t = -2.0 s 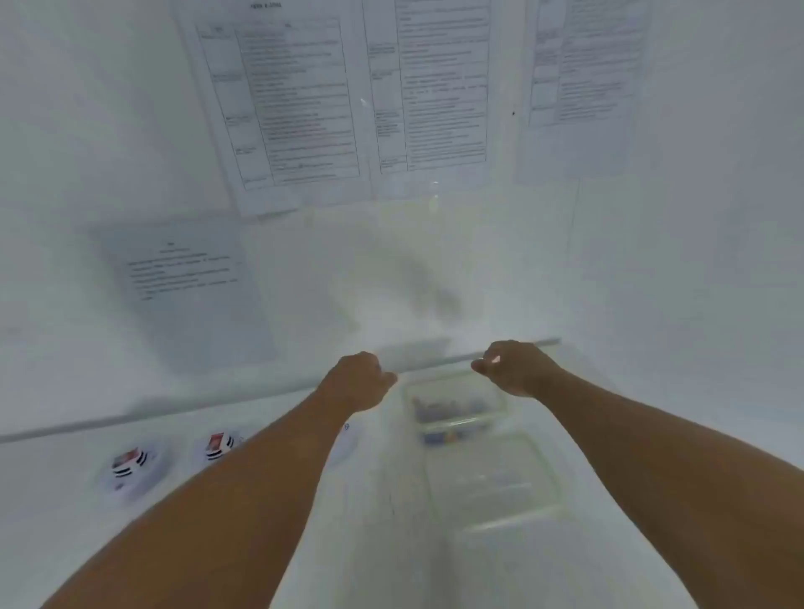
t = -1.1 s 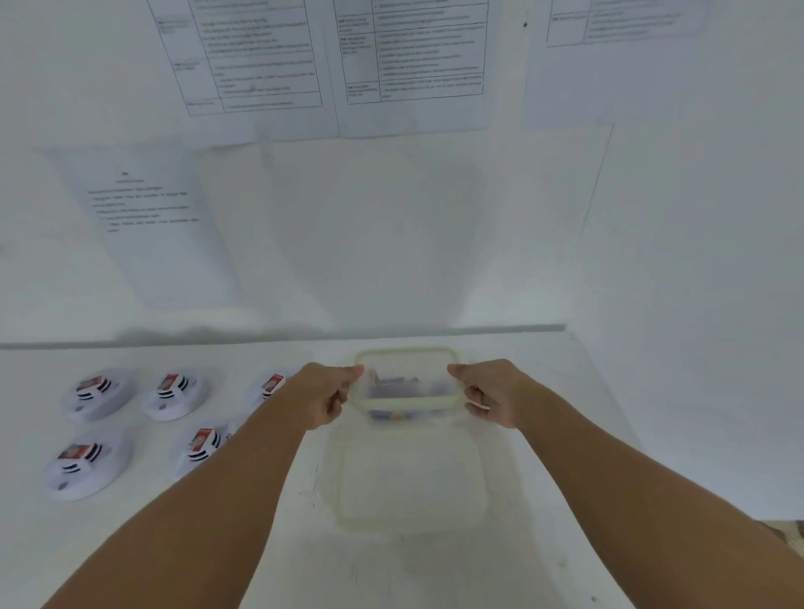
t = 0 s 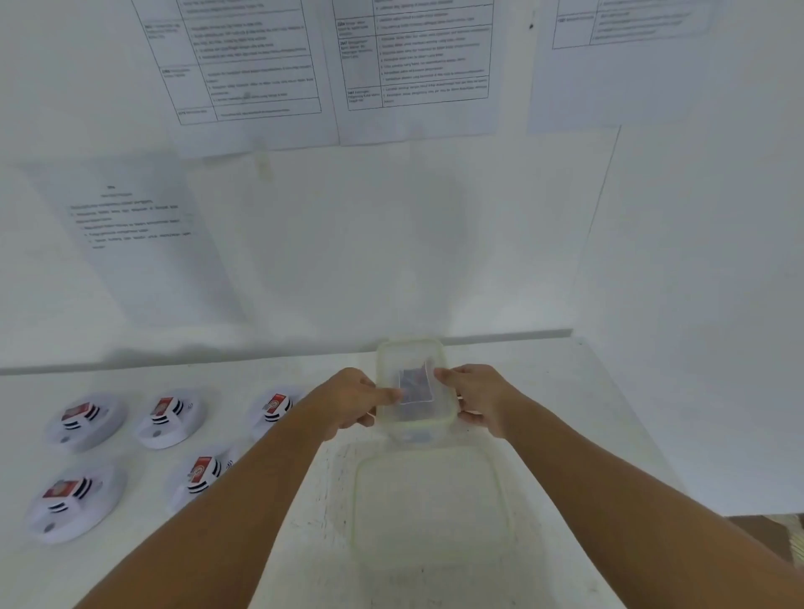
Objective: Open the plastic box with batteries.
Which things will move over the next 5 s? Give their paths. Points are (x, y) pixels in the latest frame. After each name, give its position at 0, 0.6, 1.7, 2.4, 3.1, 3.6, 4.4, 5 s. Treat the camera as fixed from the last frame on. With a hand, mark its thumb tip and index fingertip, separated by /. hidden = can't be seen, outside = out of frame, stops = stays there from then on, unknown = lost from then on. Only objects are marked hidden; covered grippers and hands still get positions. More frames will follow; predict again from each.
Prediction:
clear plastic box of batteries: (416, 401) (417, 402) (407, 404) (414, 418) stops
clear lid with green seal: (416, 383) (416, 385) (407, 389) (413, 394) (403, 315) (404, 311) (407, 363) (408, 370)
left hand: (400, 386)/(380, 403) (398, 389)/(391, 393) (368, 372)/(350, 368) (374, 394)/(350, 392) (337, 302)/(344, 313) (359, 316)/(337, 283) (372, 366)/(355, 347) (342, 392)/(340, 408)
right hand: (433, 368)/(436, 384) (431, 379)/(438, 393) (436, 359)/(459, 347) (460, 383)/(471, 398) (462, 318)/(458, 319) (457, 302)/(456, 286) (448, 358)/(457, 342) (477, 373)/(480, 370)

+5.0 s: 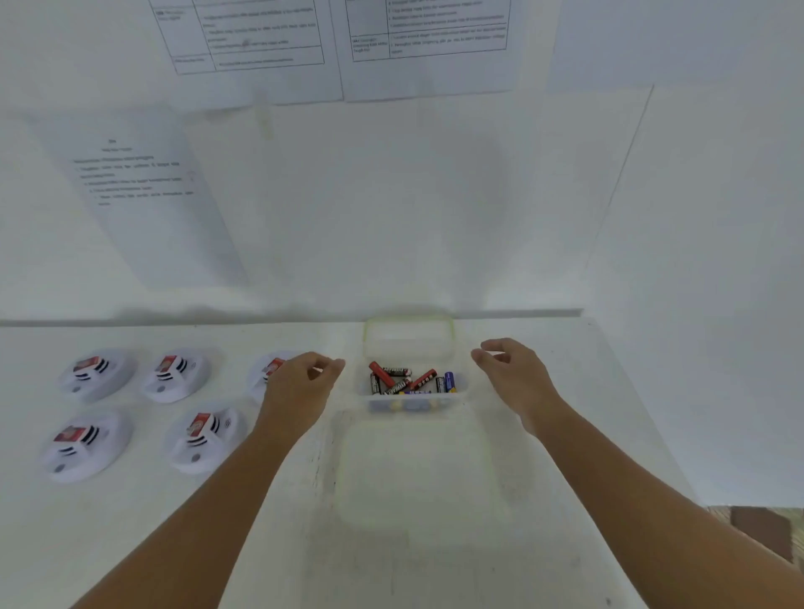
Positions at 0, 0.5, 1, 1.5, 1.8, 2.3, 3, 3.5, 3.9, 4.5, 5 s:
clear plastic container: (416, 478) (414, 483) (417, 482) (413, 510) (407, 511) (406, 513) (412, 506) (413, 490) (403, 484) (407, 474) (407, 474)
clear lid with green seal: (416, 472) (415, 472) (418, 471) (414, 496) (407, 500) (406, 500) (413, 490) (414, 472) (405, 457) (404, 389) (376, 321)
left hand: (339, 360)/(337, 375) (356, 466)/(336, 493) (356, 459)/(318, 474) (359, 505)/(353, 529) (370, 483)/(367, 506) (378, 488)/(359, 502) (363, 457)/(350, 469) (347, 452)/(337, 470) (344, 436)/(333, 447) (288, 410)/(316, 368) (293, 312)/(300, 328)
right hand: (477, 347)/(481, 345) (459, 450)/(479, 466) (457, 451)/(490, 467) (453, 446)/(473, 491) (436, 471)/(451, 483) (431, 476)/(470, 491) (413, 442)/(434, 411) (465, 436)/(482, 432) (456, 452)/(478, 455) (474, 382)/(475, 378) (424, 336)/(416, 348)

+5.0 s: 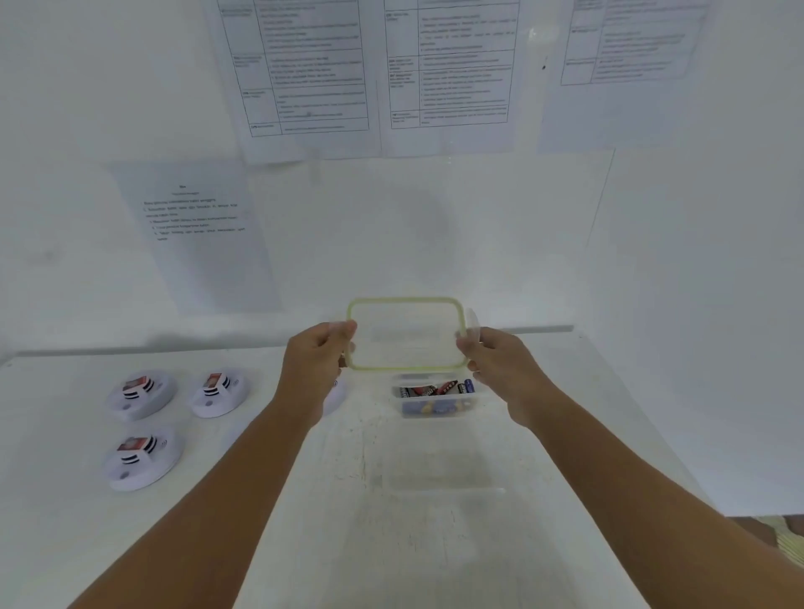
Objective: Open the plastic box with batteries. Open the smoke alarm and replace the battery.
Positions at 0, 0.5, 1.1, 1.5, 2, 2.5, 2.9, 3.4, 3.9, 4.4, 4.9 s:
clear lid with green seal: (407, 334) (423, 319) (422, 344) (420, 355) (437, 348) stops
round white smoke alarm: (254, 441) (254, 441) (254, 441) (254, 441) (254, 441) (265, 444) (228, 399) (217, 406) (222, 410) (226, 407) (202, 405)
white mounting plate: hidden hidden hidden hidden hidden hidden hidden (219, 404) (224, 408) (224, 404) (257, 394)
left hand: (351, 321)/(355, 335) (378, 312)/(365, 288) (392, 336)/(381, 317) (395, 346)/(382, 330) (302, 396)/(287, 377) (272, 472)/(258, 406) (238, 427)/(212, 367) (239, 444)/(214, 373) (238, 459)/(219, 360) (230, 453)/(228, 375) (214, 452)/(200, 372)
right hand: (459, 337)/(453, 348) (465, 310)/(471, 290) (462, 334)/(466, 319) (461, 342)/(467, 329) (373, 337)/(377, 335) (279, 413)/(281, 419) (232, 372)/(218, 374) (195, 401)/(186, 378) (217, 424)/(206, 378) (220, 436)/(206, 382) (247, 423)/(246, 376)

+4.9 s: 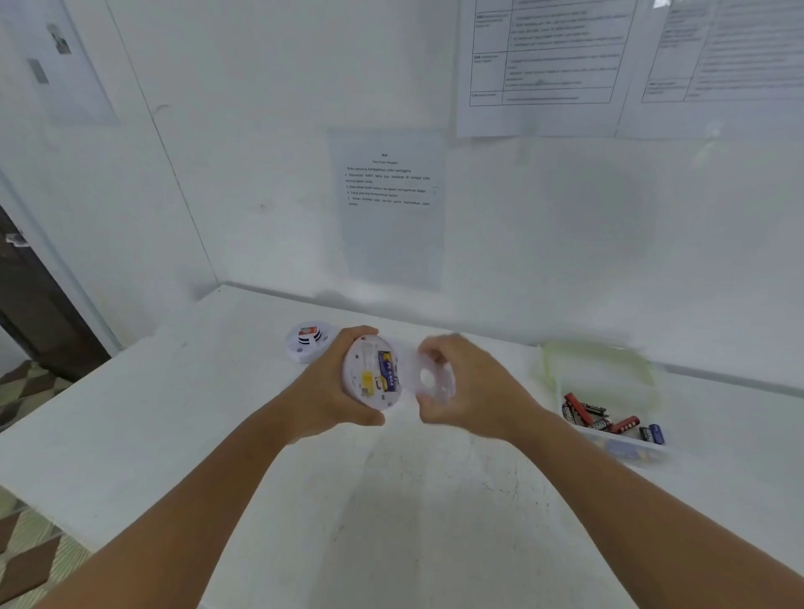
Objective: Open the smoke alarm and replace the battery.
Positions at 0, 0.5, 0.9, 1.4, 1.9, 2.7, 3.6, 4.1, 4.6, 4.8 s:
round white smoke alarm: (373, 372) (371, 376) (375, 373) (420, 381) (511, 397) (519, 399) (508, 398) (523, 396) (537, 373) (536, 360)
white mounting plate: (428, 377) (437, 442) stops
blue and yellow battery: (392, 369) (390, 371) (393, 366) (441, 373) (573, 384) (583, 524) stops
blue and yellow battery: (384, 372) (383, 373) (387, 367) (431, 375) (513, 389) (526, 395) (523, 396) (587, 472) (587, 500) (587, 500)
left hand: (384, 423)/(381, 341) (381, 431)/(377, 337) (390, 428)/(376, 338) (428, 437)/(423, 349) (518, 454)/(510, 362) (519, 454)/(528, 367) (510, 453)/(522, 368) (529, 451)/(533, 365) (543, 425)/(539, 337) (542, 412)/(537, 327)
right hand: (419, 404)/(422, 355) (403, 379)/(399, 354) (398, 370)/(388, 348) (444, 382)/(441, 354) (565, 382)/(576, 366) (554, 419)/(553, 392) (519, 411)/(521, 392) (587, 479)/(578, 459) (619, 407)/(612, 407) (610, 404)/(605, 398)

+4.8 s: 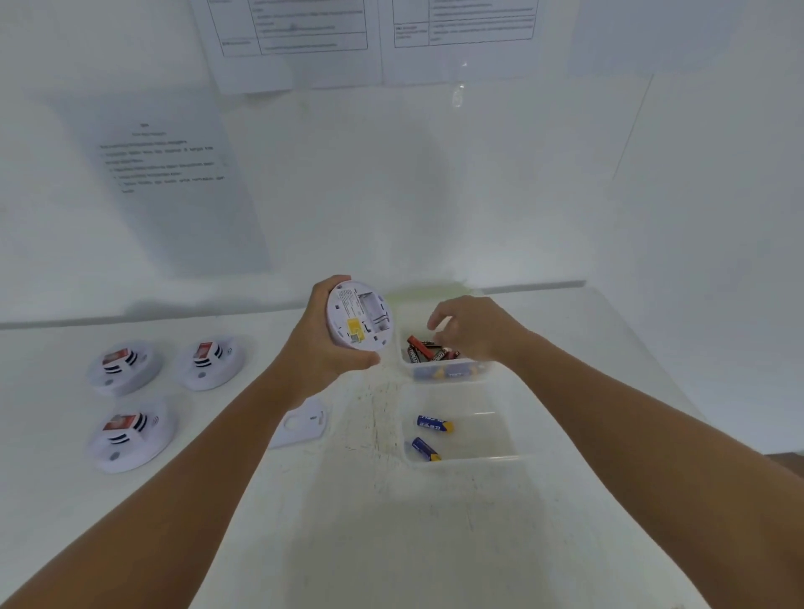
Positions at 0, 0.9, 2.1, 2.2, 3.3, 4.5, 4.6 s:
round white smoke alarm: (359, 316) (367, 314) (347, 312) (346, 311) (355, 323) (312, 332) (303, 332)
black and silver battery: hidden hidden (360, 307) (361, 305) (370, 319) (326, 319) (316, 319)
left hand: (377, 363)/(355, 284) (386, 355)/(361, 282) (371, 355)/(344, 280) (372, 355)/(342, 280) (369, 369)/(352, 288) (332, 378)/(309, 301) (324, 377)/(299, 302)
right hand: (436, 336)/(433, 332) (424, 356)/(446, 342) (372, 306)/(357, 286) (375, 308)/(359, 288) (411, 360)/(419, 351) (329, 329)/(340, 318) (318, 335)/(321, 323)

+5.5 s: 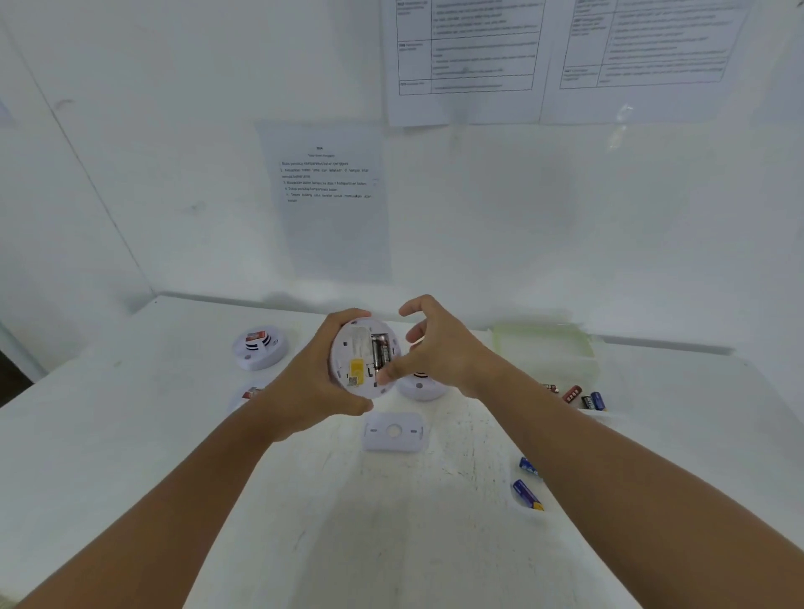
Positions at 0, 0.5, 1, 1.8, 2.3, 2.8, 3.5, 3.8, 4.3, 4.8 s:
round white smoke alarm: (366, 357) (326, 367) (321, 382) (346, 401) (379, 408) (344, 390) (362, 404) (368, 409) stops
white mounting plate: (394, 432) (386, 432) (380, 379) (357, 400) (381, 407) (355, 390) hidden hidden hidden hidden
black and silver battery: (384, 350) (344, 362) (340, 380) hidden hidden hidden hidden hidden hidden hidden
black and silver battery: (377, 353) (336, 364) (332, 382) hidden hidden hidden hidden hidden hidden hidden
left hand: (369, 409)/(370, 325) (340, 416)/(329, 336) (328, 435)/(331, 351) (346, 459)/(365, 371) (384, 466)/(392, 377) (371, 440)/(349, 329) (339, 400)/(352, 367) (347, 408)/(358, 372) (346, 421)/(353, 381) (348, 420)/(355, 382)
right hand: (376, 375)/(398, 313) (383, 448)/(389, 415) (369, 411)/(374, 362) (349, 422)/(339, 374) (376, 444)/(373, 379) (348, 388)/(355, 346) (363, 413)/(388, 370) (360, 438)/(389, 373) (373, 439)/(385, 379) (373, 437)/(389, 379)

